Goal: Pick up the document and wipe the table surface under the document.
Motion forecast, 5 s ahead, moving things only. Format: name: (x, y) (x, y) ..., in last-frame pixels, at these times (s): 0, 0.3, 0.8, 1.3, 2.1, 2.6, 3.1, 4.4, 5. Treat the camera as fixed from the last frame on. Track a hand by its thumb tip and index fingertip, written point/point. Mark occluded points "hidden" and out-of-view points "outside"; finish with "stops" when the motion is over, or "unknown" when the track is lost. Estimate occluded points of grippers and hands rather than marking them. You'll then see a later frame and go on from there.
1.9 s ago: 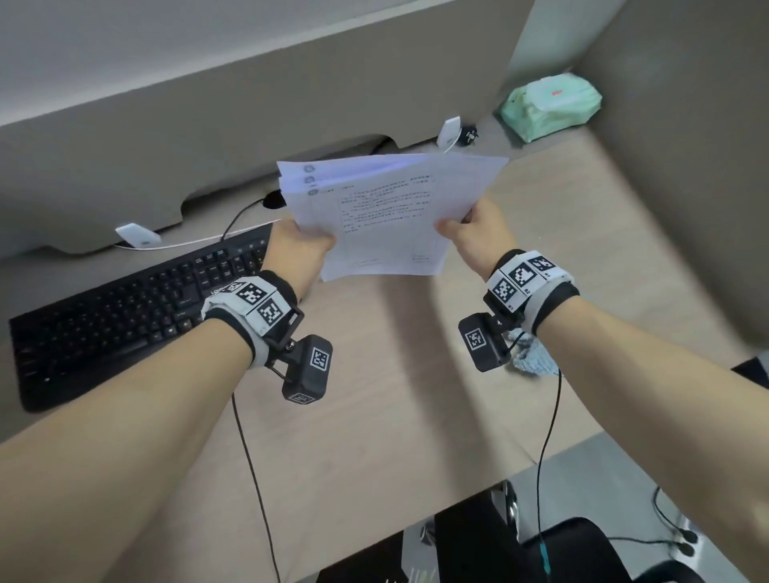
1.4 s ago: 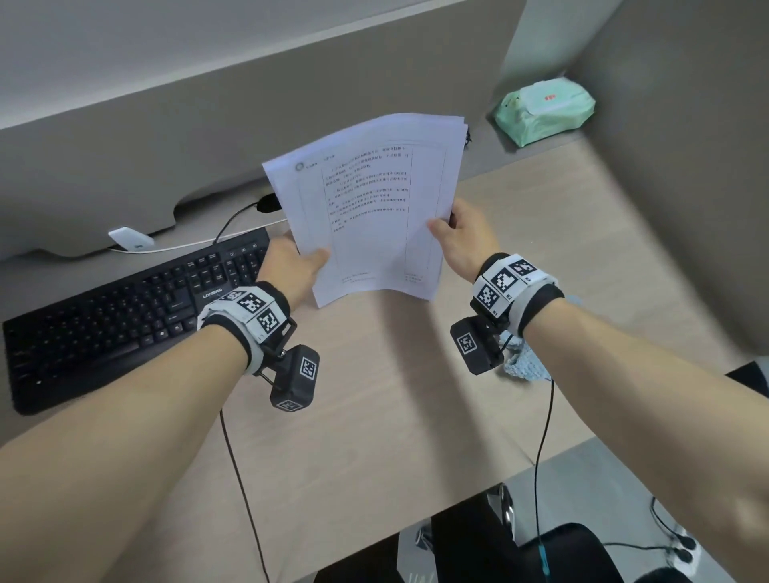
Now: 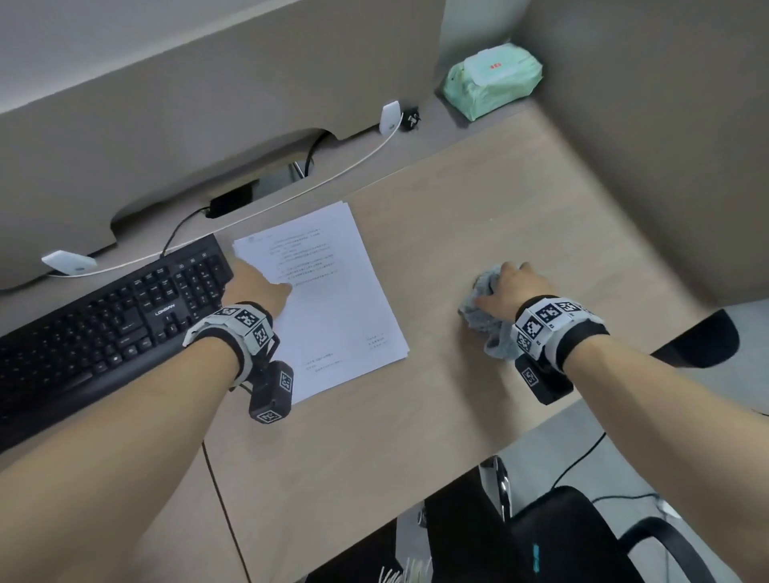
light blue cloth: (488, 310) (499, 296) (555, 212) (505, 219) (553, 145) (597, 193) (593, 263) (593, 189) (622, 220)
left hand: (286, 286)/(249, 275) (364, 257)/(350, 245) (408, 243)/(388, 207) (391, 234)/(387, 217) (389, 231)/(390, 220) (390, 236)/(391, 226) (392, 238)/(387, 214) (451, 268)/(458, 231) (458, 271)/(460, 233)
right hand: (479, 297)/(506, 276) (492, 346)/(493, 286) (532, 240)/(526, 207) (481, 257)/(471, 224) (527, 176)/(522, 147) (566, 211)/(574, 181) (554, 279)/(563, 251) (564, 202)/(568, 175) (594, 229)/(595, 203)

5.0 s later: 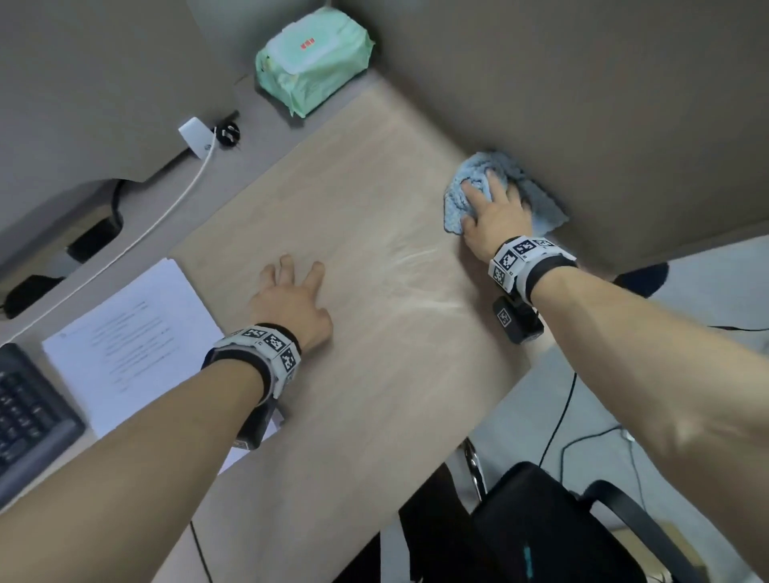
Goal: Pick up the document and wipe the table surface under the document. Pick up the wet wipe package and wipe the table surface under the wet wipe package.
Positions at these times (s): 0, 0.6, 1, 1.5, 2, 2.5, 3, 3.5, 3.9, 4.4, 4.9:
stack of white printed papers: (159, 367) (159, 367) (172, 377) (170, 381) (144, 356) (120, 331) (111, 319) (247, 238) (395, 183) (424, 186) (423, 180)
light blue cloth: (499, 196) (357, 351) (378, 374) (378, 374) (378, 374) (378, 374) (378, 374) (378, 374) (378, 374) (378, 374) (372, 366)
left hand: (321, 309)/(317, 260) (218, 327)/(210, 309) (89, 424)/(95, 440) (90, 434)/(108, 432) (97, 429)/(90, 403) (7, 424)/(6, 404) (21, 387)/(36, 381) (182, 288)/(184, 286) (360, 217)/(356, 214) (392, 210)/(389, 204) (279, 240)/(279, 232)
right hand: (467, 217)/(465, 184) (332, 380)/(343, 334) (226, 354)/(254, 353) (212, 380)/(222, 369) (220, 373)/(197, 368) (197, 345)/(183, 320) (184, 320)/(162, 321) (345, 216)/(339, 212) (476, 168)/(474, 167) (485, 198)/(482, 199) (372, 338)/(370, 305)

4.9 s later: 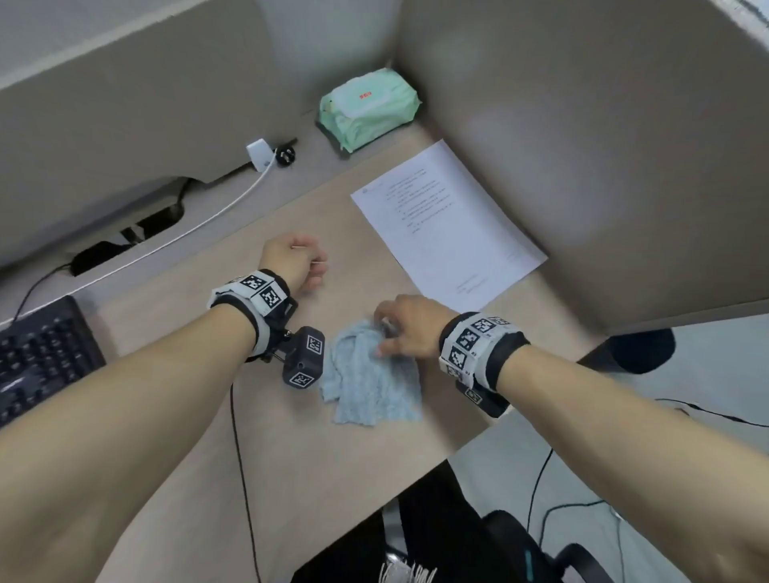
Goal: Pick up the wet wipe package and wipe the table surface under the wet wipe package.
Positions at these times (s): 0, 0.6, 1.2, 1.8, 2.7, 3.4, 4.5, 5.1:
light blue cloth: (373, 376) (375, 251) (403, 129) (385, 110) (354, 127) (382, 111) (414, 136) (416, 148)
green wet wipe package: (369, 108) (369, 108) (379, 93) (336, 158) (274, 202) (302, 176) (368, 117) (368, 117)
left hand: (315, 249)/(316, 243) (283, 204)/(285, 197) (375, 125)/(346, 85) (321, 179)/(303, 149) (255, 224)/(233, 196) (282, 197)/(261, 166) (339, 155)/(322, 155) (362, 211)/(364, 205)
right hand: (377, 348)/(381, 320) (385, 239)/(384, 225) (418, 117)/(423, 101) (403, 100)/(404, 82) (363, 155)/(337, 135) (405, 96)/(392, 83) (430, 125)/(426, 107) (436, 139)/(431, 115)

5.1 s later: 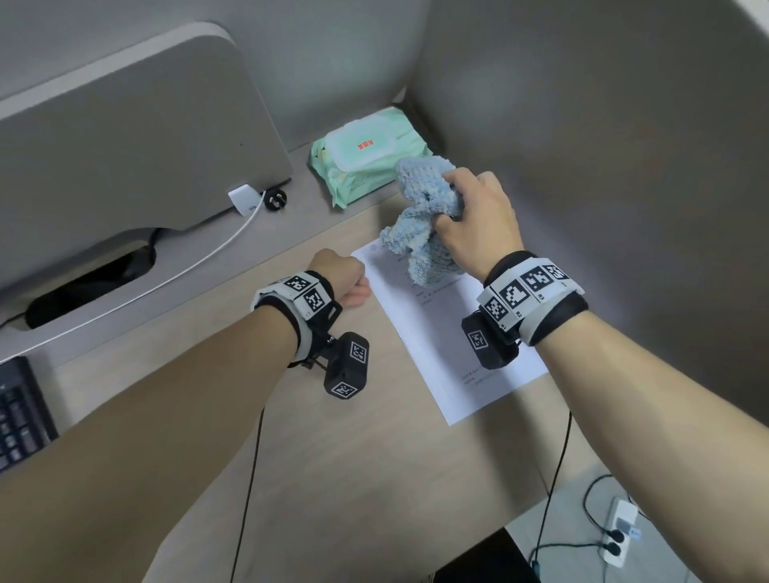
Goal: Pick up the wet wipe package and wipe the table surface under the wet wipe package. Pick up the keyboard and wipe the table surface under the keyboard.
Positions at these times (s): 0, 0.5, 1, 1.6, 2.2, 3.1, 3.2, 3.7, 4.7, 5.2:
light blue cloth: (423, 216) (301, 297) (241, 320) (220, 309) (245, 302) (113, 517) (98, 550) (100, 570) stops
black keyboard: (19, 411) (19, 411) (19, 411) (19, 411) (19, 411) (19, 411) (19, 411) outside (246, 306) (363, 285)
left hand: (355, 278)/(359, 269) (189, 338)/(188, 327) (146, 415)/(155, 361) (152, 419)/(154, 360) (125, 440)/(132, 386) outside outside outside (33, 387)/(48, 402) (243, 331)/(232, 357)
right hand: (447, 215)/(443, 185) (309, 293)/(297, 255) (236, 339)/(229, 301) (228, 357)/(190, 308) (240, 344)/(209, 303) (64, 545)/(78, 485) (25, 578)/(72, 514) outside/(32, 395) (294, 256)/(345, 270) (452, 229)/(484, 236)

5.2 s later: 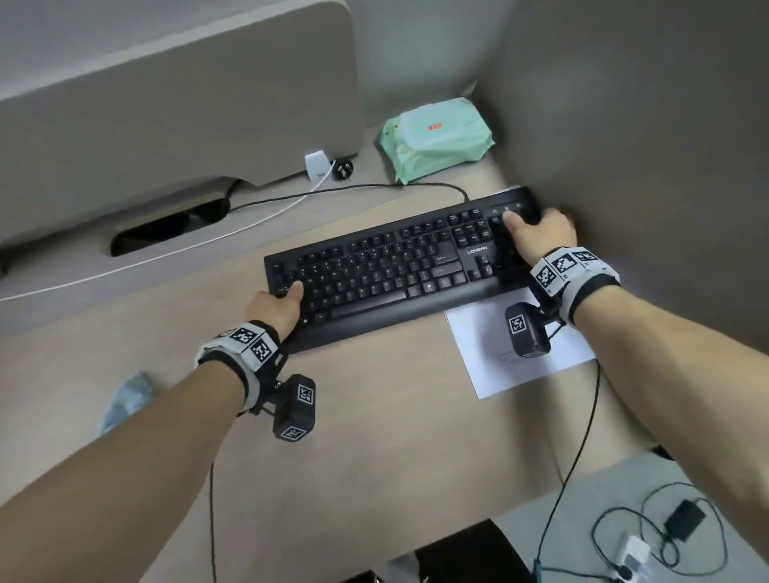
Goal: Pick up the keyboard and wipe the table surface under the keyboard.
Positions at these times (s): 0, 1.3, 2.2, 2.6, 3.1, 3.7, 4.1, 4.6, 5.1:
light blue cloth: (126, 403) (121, 471) (127, 388) (105, 340) (172, 316) (27, 445) outside (38, 370) outside
black keyboard: (405, 267) (480, 232) stops
left hand: (300, 281)/(283, 306) (25, 464)/(8, 448) (10, 464)/(15, 420) (10, 474)/(17, 421) outside/(8, 422) outside outside outside outside
right hand: (506, 212)/(533, 226) (138, 517)/(103, 475) (113, 427)/(129, 375) (87, 386)/(99, 335) (187, 340)/(156, 301) (43, 475)/(11, 432) outside (26, 386)/(29, 344) outside

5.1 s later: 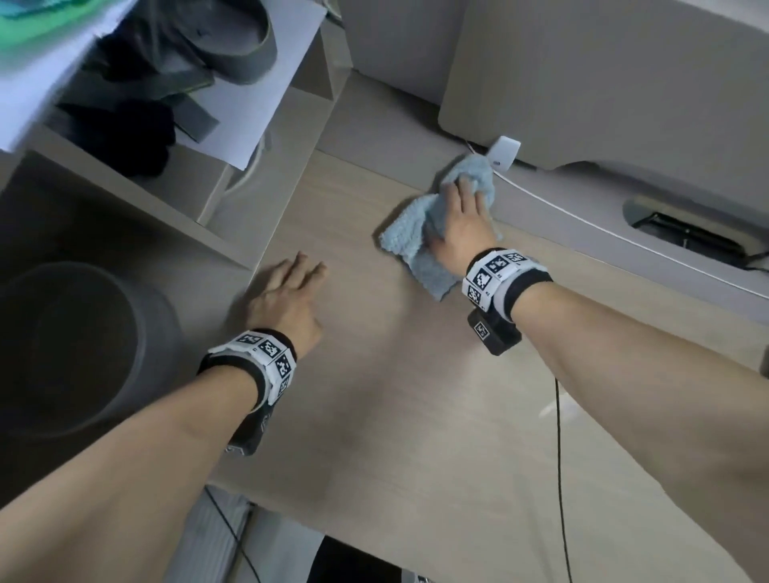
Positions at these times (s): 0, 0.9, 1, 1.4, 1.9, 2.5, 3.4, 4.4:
light blue cloth: (439, 222) (373, 228) (429, 226) (411, 209) (599, 285) (416, 257) (389, 242) (335, 340)
left hand: (305, 311)/(323, 259) (308, 317)/(325, 267) (309, 314)/(324, 263) (311, 311)/(323, 261) (319, 312)/(321, 267) (315, 308)/(322, 262) (292, 323)/(301, 278) (232, 401)/(218, 351)
right hand: (427, 234)/(446, 190) (365, 254)/(347, 212) (418, 254)/(411, 203) (399, 243)/(397, 192) (577, 306)/(601, 254) (405, 285)/(402, 233) (381, 270)/(364, 228) (317, 382)/(303, 334)

